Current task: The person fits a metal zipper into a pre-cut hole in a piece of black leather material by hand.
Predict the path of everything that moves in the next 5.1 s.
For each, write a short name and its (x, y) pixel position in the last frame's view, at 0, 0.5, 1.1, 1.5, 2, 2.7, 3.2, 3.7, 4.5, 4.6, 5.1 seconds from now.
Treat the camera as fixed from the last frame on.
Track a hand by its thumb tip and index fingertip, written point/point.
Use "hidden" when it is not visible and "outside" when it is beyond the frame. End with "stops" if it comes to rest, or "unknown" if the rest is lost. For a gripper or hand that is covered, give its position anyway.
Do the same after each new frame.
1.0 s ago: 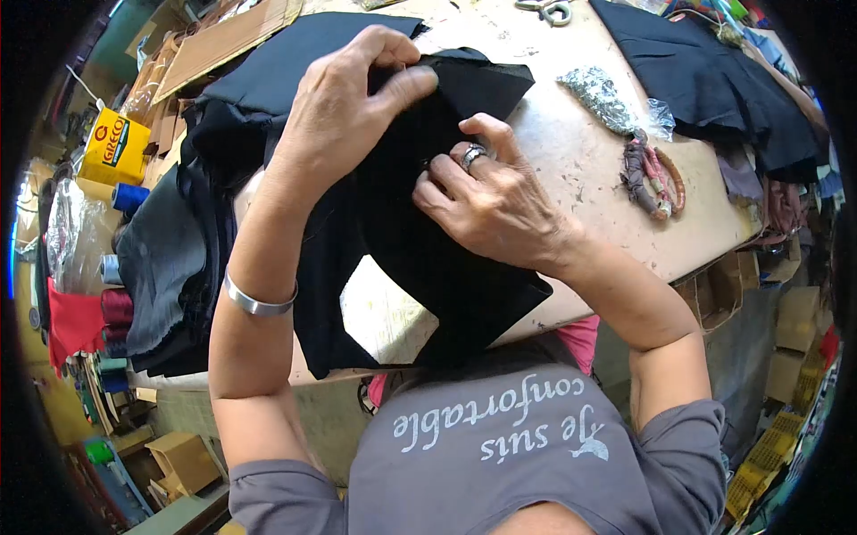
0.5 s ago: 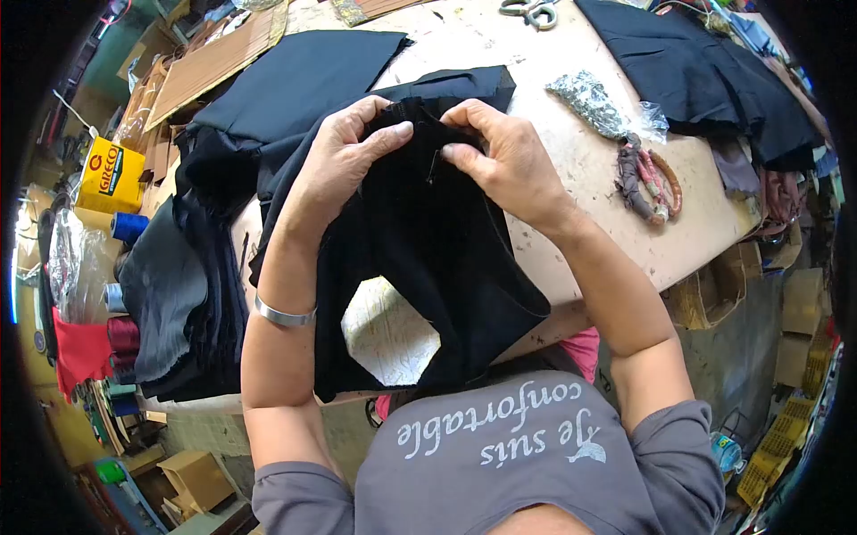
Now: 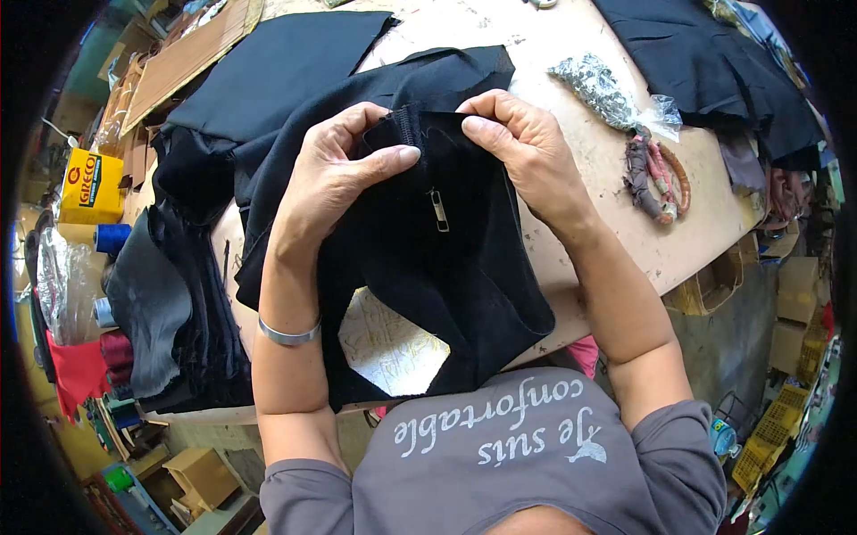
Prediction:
black fabric piece with zipper: (412, 234) (411, 241) (401, 250) (388, 274) (352, 286) (363, 194) (462, 156) (465, 182) (432, 372) (388, 283) (404, 254)
left hand: (415, 155)/(403, 132) (415, 166)/(400, 137) (374, 122)/(367, 94) (371, 138)/(377, 110) (340, 124)/(337, 76) (634, 275)/(627, 243) (654, 390)/(679, 364) (650, 404)/(675, 379) (455, 133)/(470, 57) (388, 135)/(378, 106) (439, 200)/(438, 186)
right hand: (467, 121)/(457, 122) (471, 120)/(458, 123) (456, 197)/(459, 189) (369, 203)/(363, 183) (354, 161)/(331, 146) (499, 224)/(486, 200) (598, 293)/(597, 284) (594, 301)/(594, 295) (421, 269)/(414, 247) (431, 296)/(431, 279) (518, 138)/(512, 143)

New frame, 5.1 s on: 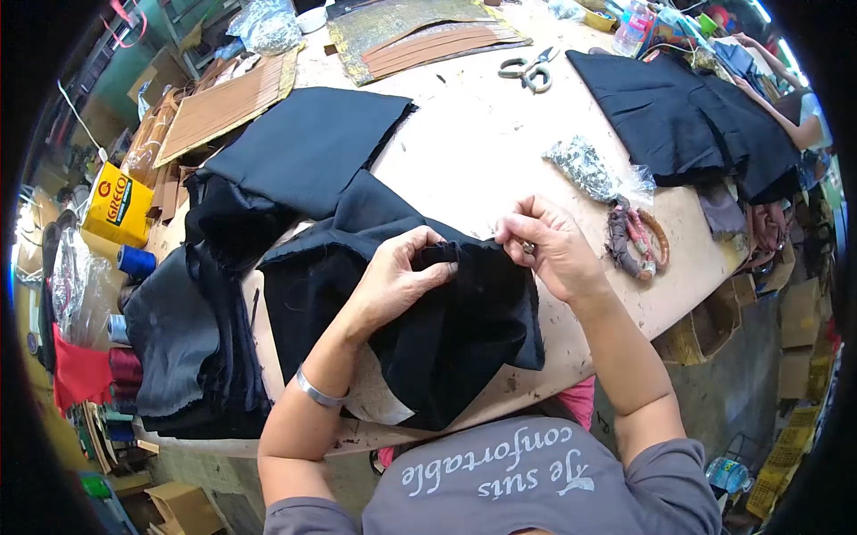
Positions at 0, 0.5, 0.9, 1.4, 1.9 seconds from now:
black fabric piece with zipper: (422, 310) (425, 307) (415, 298) (414, 291) (413, 291)
left hand: (450, 269)/(449, 258) (445, 268)/(443, 248) (455, 305)/(448, 294) (458, 309)/(449, 282) (454, 304)/(452, 293)
right hand: (511, 221)/(507, 224) (478, 268)/(479, 251) (479, 291)/(476, 291) (483, 294)/(479, 292) (483, 298)/(480, 294)

